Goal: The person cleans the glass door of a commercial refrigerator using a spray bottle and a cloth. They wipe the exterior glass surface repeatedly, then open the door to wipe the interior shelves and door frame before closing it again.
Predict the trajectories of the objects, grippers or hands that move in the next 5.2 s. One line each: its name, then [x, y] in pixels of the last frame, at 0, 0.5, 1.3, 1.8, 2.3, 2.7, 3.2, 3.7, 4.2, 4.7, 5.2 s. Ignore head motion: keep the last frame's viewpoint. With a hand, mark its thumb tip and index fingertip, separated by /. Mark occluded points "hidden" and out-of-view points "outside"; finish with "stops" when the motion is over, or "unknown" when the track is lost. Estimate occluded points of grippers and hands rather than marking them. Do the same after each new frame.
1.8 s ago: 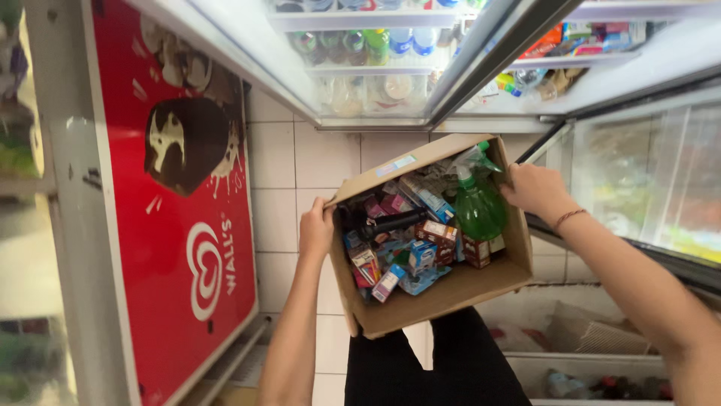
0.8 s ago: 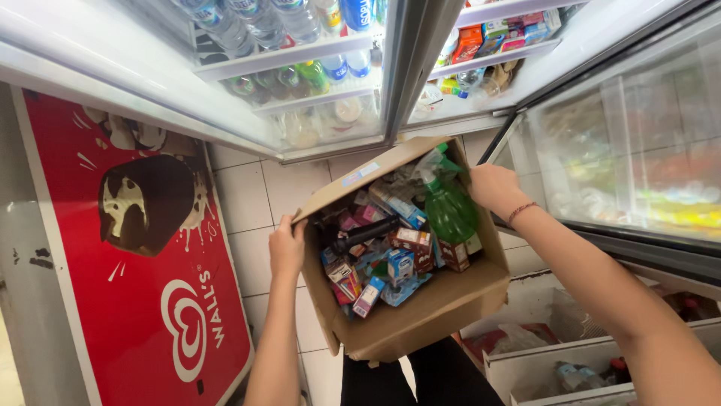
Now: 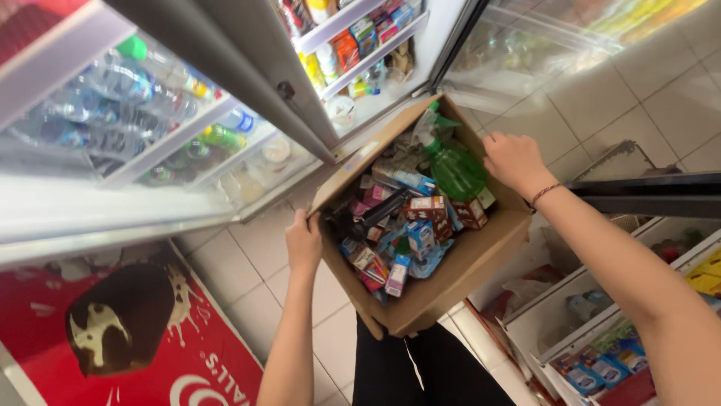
open cardboard box: [417, 219] [390, 240] [394, 265] [395, 265] [400, 267] [395, 266] [397, 264] [384, 262] [354, 251] [315, 251] [344, 285]
green spray bottle: [453, 166] [453, 166] [453, 166] [453, 166] [453, 166] [453, 166] [453, 166] [453, 166] [453, 166] [368, 221] [401, 279]
left hand: [315, 211]/[311, 216] [299, 216]/[293, 219] [309, 258]/[301, 260] [319, 256]/[305, 262] [322, 248]/[304, 253] [320, 243]/[304, 246] [320, 243]/[308, 245] [308, 213]/[300, 216] [340, 220]/[342, 203] [367, 200]/[349, 191] [419, 272]/[394, 231]
right hand: [486, 159]/[489, 146] [470, 211]/[474, 190] [449, 300]/[459, 306] [456, 295]/[463, 297] [457, 304]/[464, 308] [454, 302]/[461, 306] [453, 301]/[461, 305] [419, 314]/[428, 318] [395, 307]/[404, 320] [372, 273]/[382, 273] [361, 273]/[447, 256]

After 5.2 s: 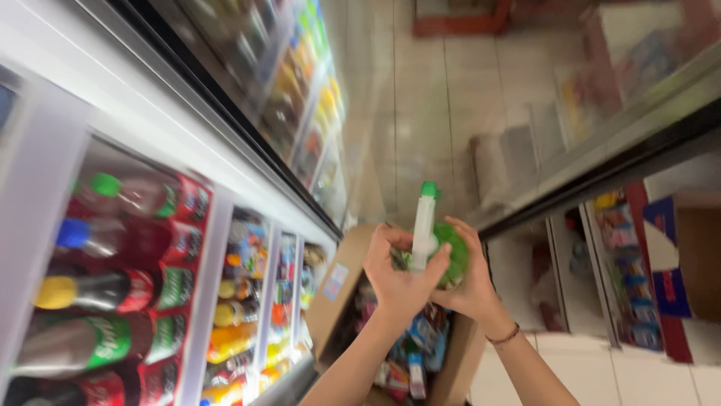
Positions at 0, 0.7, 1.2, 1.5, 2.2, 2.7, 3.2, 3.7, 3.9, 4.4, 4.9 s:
green spray bottle: [437, 246] outside outside outside [382, 38] [403, 178] [498, 255] [396, 264] [369, 274] [419, 283] [401, 261]
left hand: [445, 245]/[412, 237] outside unknown
right hand: [418, 287]/[452, 228] [371, 40]/outside outside outside [356, 129]/[393, 23] [373, 233]/[407, 163] [449, 282]/[494, 251] [379, 302]/[399, 248] [357, 310]/[375, 258] [399, 308]/[431, 273] [394, 290]/[409, 249]

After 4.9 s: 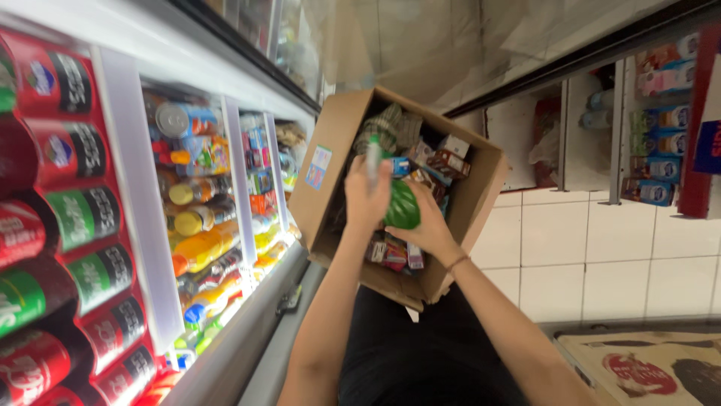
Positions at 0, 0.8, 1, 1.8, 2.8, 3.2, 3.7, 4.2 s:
green spray bottle: [395, 198] [372, 198] [368, 195] [353, 167] [387, 239] [416, 302] stops
brown wiping cloth: hidden [401, 97] [404, 88] [409, 111] [670, 213] hidden hidden hidden
left hand: [387, 160]/[383, 165] [361, 195]/[353, 193] [361, 189]/[353, 187] [362, 162]/[340, 161] outside/[626, 92] unknown
right hand: [389, 230]/[405, 178] [392, 108]/[408, 90] [403, 92]/[410, 85] [407, 116]/[406, 116] outside unknown

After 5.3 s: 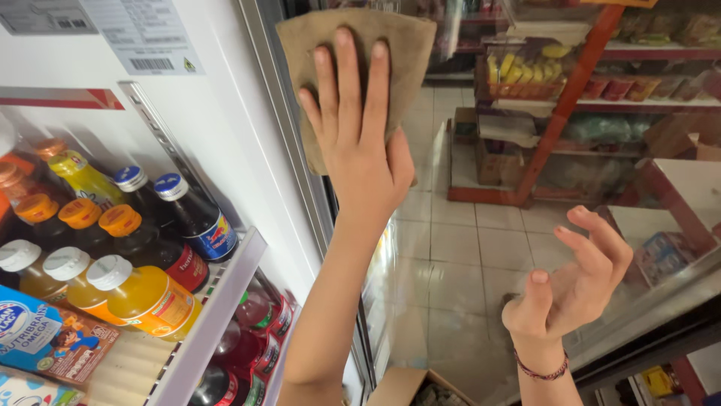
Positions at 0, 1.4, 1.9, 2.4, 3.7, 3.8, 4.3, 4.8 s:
brown wiping cloth: [355, 81] [465, 221] [485, 378] [539, 365] [642, 293] [605, 363] [472, 389] outside
left hand: [385, 142]/[376, 84] [460, 275]/[487, 242] [496, 378]/[529, 359] [547, 388]/[582, 367] [626, 334]/[681, 321] [605, 391]/[651, 387] [477, 400]/[505, 391] outside
right hand: [545, 266]/[564, 230] [586, 368]/[586, 342] [651, 402]/[644, 379] outside/[696, 403] outside outside outside outside

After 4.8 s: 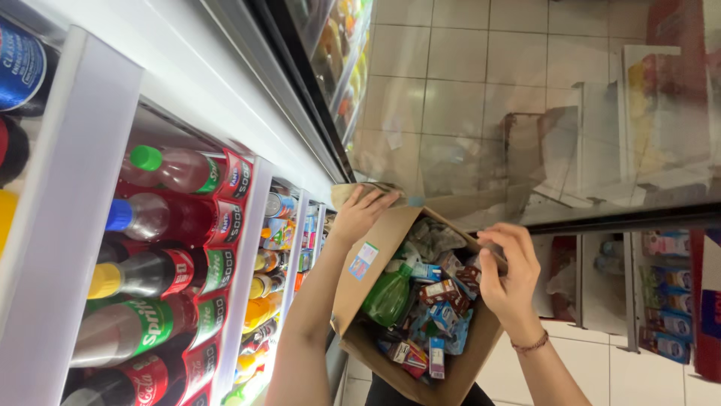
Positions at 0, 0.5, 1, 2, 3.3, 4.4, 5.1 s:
brown wiping cloth: [363, 195] [414, 180] [417, 176] [459, 192] [594, 147] outside outside
left hand: [380, 212]/[398, 194] [414, 186]/[444, 182] [430, 194]/[449, 184] [472, 205]/[500, 193] [574, 203]/[637, 184] [318, 22]/outside [387, 2]/outside
right hand: [488, 249]/[484, 238] [485, 261]/[483, 250] [490, 272]/[488, 265] [505, 290]/[504, 277] [501, 283]/[496, 276] [493, 200]/[486, 189] [496, 179]/[491, 169]

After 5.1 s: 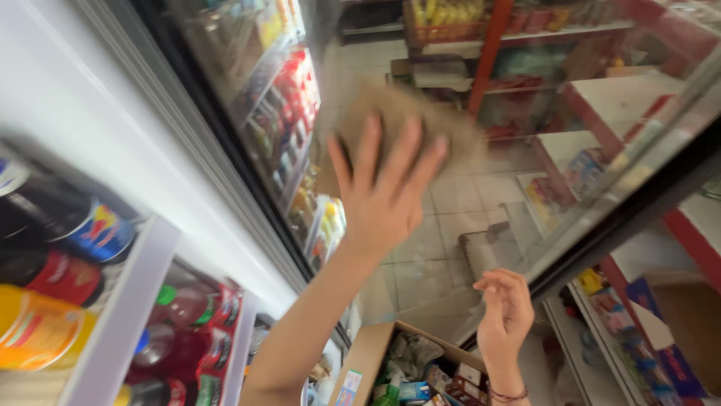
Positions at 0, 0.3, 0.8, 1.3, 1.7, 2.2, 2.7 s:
brown wiping cloth: [403, 135] [488, 251] [678, 127] [457, 299] [427, 388] [441, 394] [441, 394]
green plaid rag: [411, 355] [411, 355] [411, 355] [411, 355] [411, 355] [443, 302] [469, 332]
left hand: [409, 179]/[433, 153] [509, 272]/[540, 253] [653, 188]/outside [455, 318]/[482, 313] [420, 394]/[424, 376] [437, 329]/[430, 316] [436, 335]/[435, 329]
right hand: [492, 284]/[486, 276] [533, 308]/[527, 300] [589, 331]/[582, 323] [577, 353]/[573, 347] [471, 367]/[468, 359] [462, 373]/[459, 363] [465, 376]/[468, 359]

